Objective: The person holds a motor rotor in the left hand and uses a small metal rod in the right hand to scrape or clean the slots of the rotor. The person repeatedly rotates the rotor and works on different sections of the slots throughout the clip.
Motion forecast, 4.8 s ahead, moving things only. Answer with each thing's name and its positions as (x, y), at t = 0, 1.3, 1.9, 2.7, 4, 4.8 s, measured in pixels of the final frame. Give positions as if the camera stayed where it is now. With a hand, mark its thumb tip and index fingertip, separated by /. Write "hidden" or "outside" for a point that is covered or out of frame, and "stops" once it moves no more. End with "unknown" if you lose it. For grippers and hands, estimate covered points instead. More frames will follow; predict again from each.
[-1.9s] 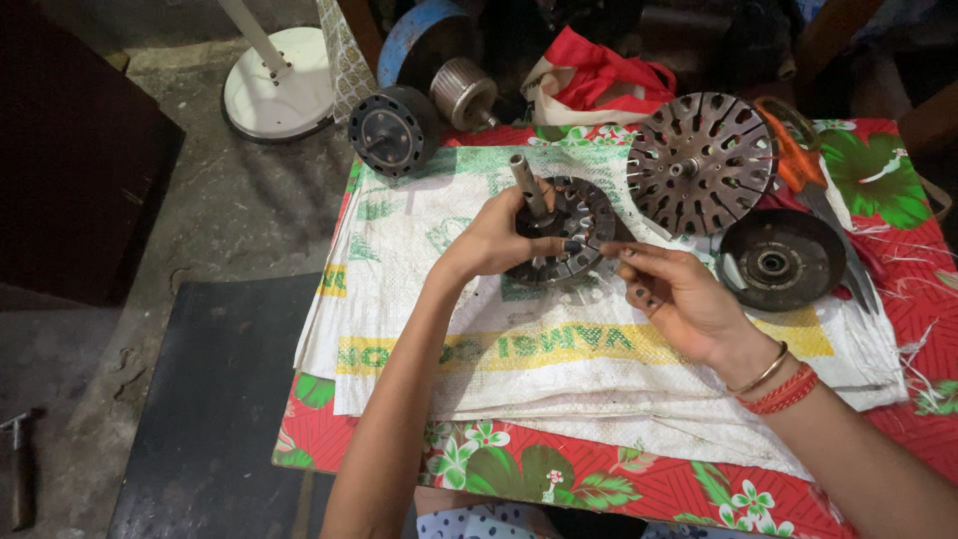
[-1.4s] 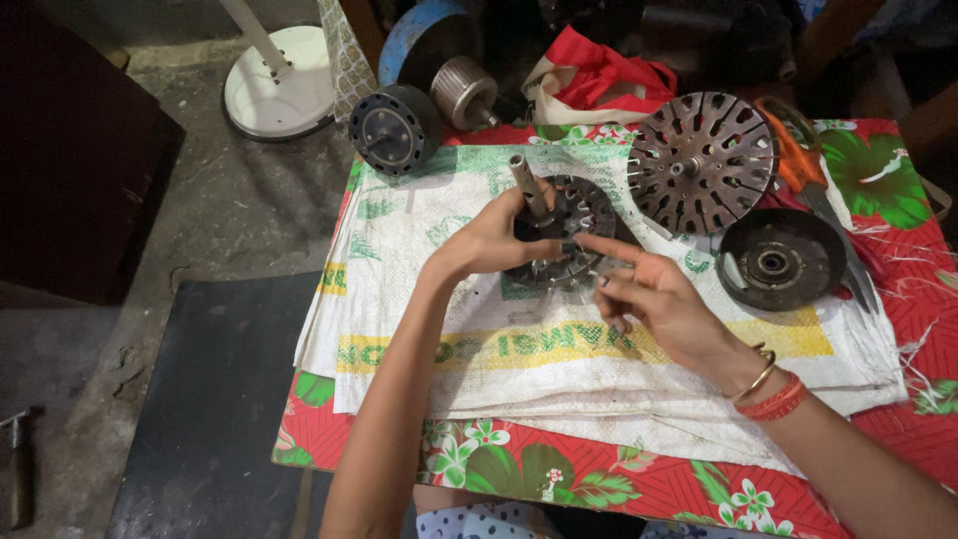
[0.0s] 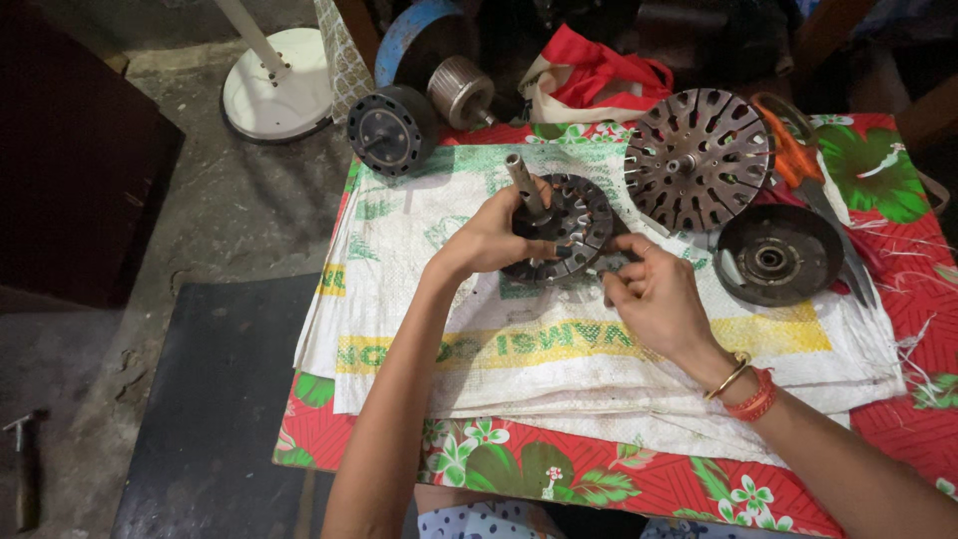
dark slotted motor rotor with long shaft: (555, 229) (553, 227) (554, 228) (571, 201) (573, 194) (571, 202)
left hand: (553, 258)/(550, 208) (560, 248)/(546, 205) (562, 248)/(545, 208) (574, 228)/(557, 174) (584, 211)/(562, 153) (578, 209)/(567, 172)
right hand: (606, 278)/(609, 248) (623, 264)/(607, 264) (620, 261)/(598, 248) (624, 246)/(603, 240) (609, 251)/(594, 216) (610, 257)/(592, 217)

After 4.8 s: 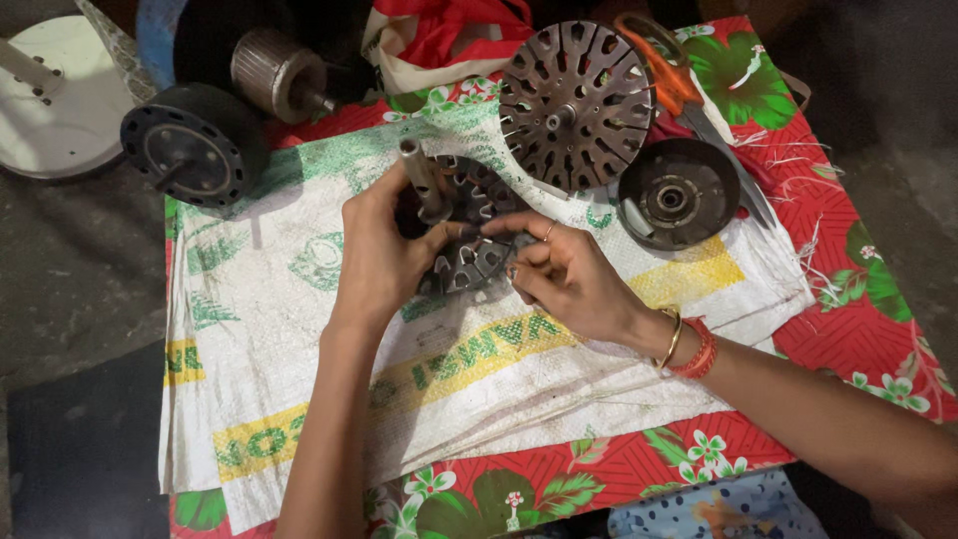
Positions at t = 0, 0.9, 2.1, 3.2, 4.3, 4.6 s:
left hand: (466, 228)/(442, 189) (464, 241)/(424, 170) (452, 254)/(421, 175) (453, 248)/(418, 185) stops
right hand: (515, 276)/(485, 233) (513, 286)/(480, 226) (517, 251)/(508, 240) (536, 236)/(519, 236) (530, 241)/(504, 234) (517, 262)/(489, 226)

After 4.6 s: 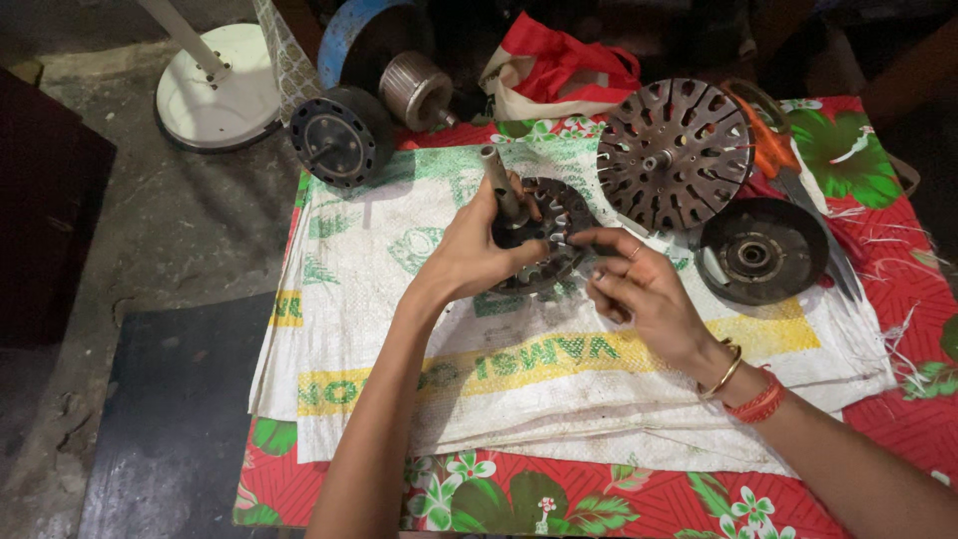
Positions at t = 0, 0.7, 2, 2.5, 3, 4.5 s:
right hand: (597, 277)/(575, 241) (572, 299)/(551, 241) (589, 276)/(581, 265) (614, 255)/(606, 253) (620, 252)/(602, 252) (569, 307)/(555, 241)

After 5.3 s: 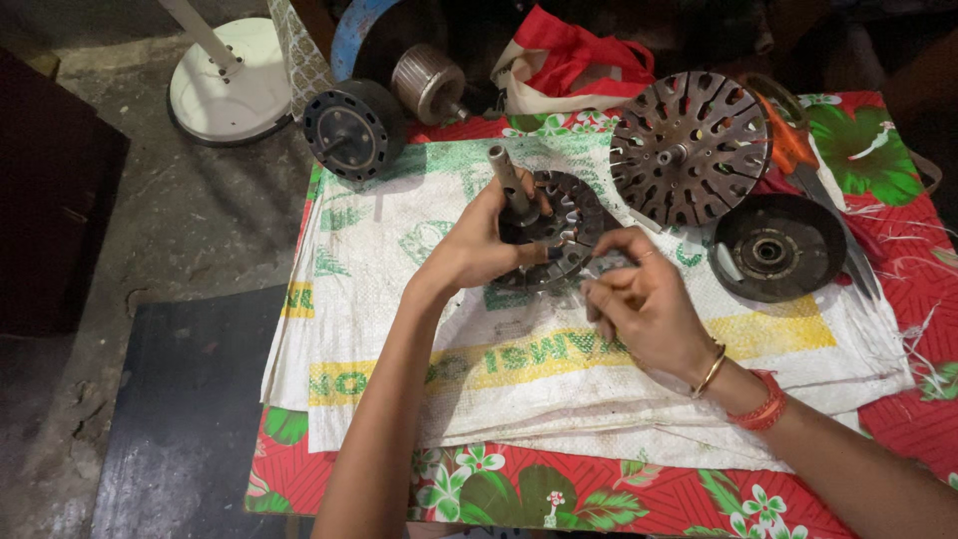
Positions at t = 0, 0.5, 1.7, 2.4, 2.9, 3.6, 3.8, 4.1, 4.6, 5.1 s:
right hand: (588, 289)/(591, 252) (595, 284)/(586, 276) (624, 261)/(606, 255) (615, 265)/(595, 248) (604, 275)/(585, 243) (589, 299)/(571, 229) (583, 303)/(566, 230) (576, 309)/(560, 234) (584, 299)/(587, 254) (598, 286)/(597, 270)

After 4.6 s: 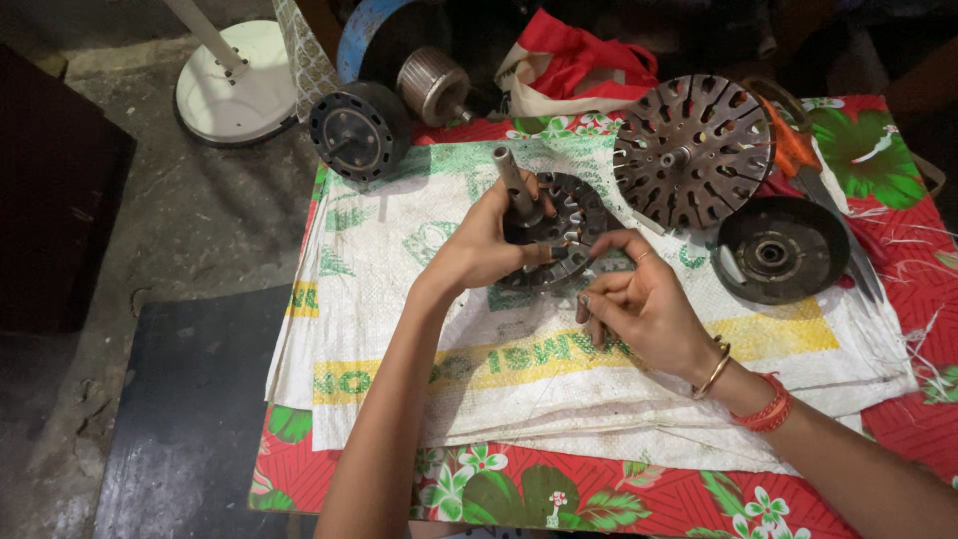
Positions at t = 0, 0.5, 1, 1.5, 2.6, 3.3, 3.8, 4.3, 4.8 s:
right hand: (588, 300)/(592, 255) (603, 287)/(602, 272) (621, 266)/(600, 287) (654, 289)/(658, 314) (601, 299)/(610, 286) (636, 238)/(642, 228) (631, 246)/(616, 239) (605, 270)/(574, 236) (583, 290)/(566, 237)

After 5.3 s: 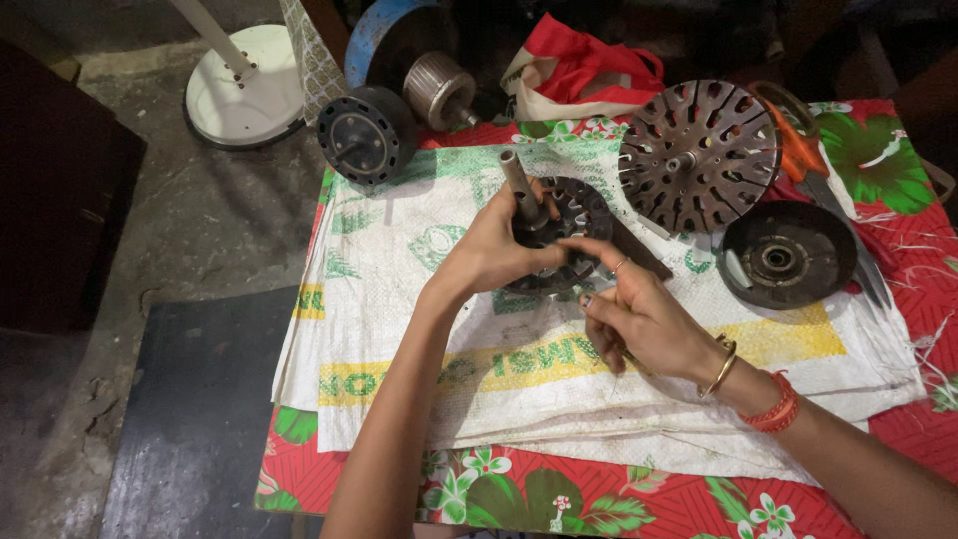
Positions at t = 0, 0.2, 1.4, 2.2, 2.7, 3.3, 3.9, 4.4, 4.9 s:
left hand: (562, 259)/(543, 206) (557, 264)/(545, 209) (562, 257)/(543, 211) (563, 259)/(543, 211) (568, 261)/(545, 216) (578, 252)/(541, 201) (563, 253)/(540, 205) (561, 260)/(545, 204) (539, 213)/(549, 197)
right hand: (587, 299)/(566, 243) (592, 292)/(569, 248) (621, 259)/(614, 259) (611, 279)/(587, 243) (587, 299)/(562, 231) (593, 299)/(571, 229) (587, 302)/(566, 234) (606, 286)/(612, 260) (597, 291)/(593, 279)

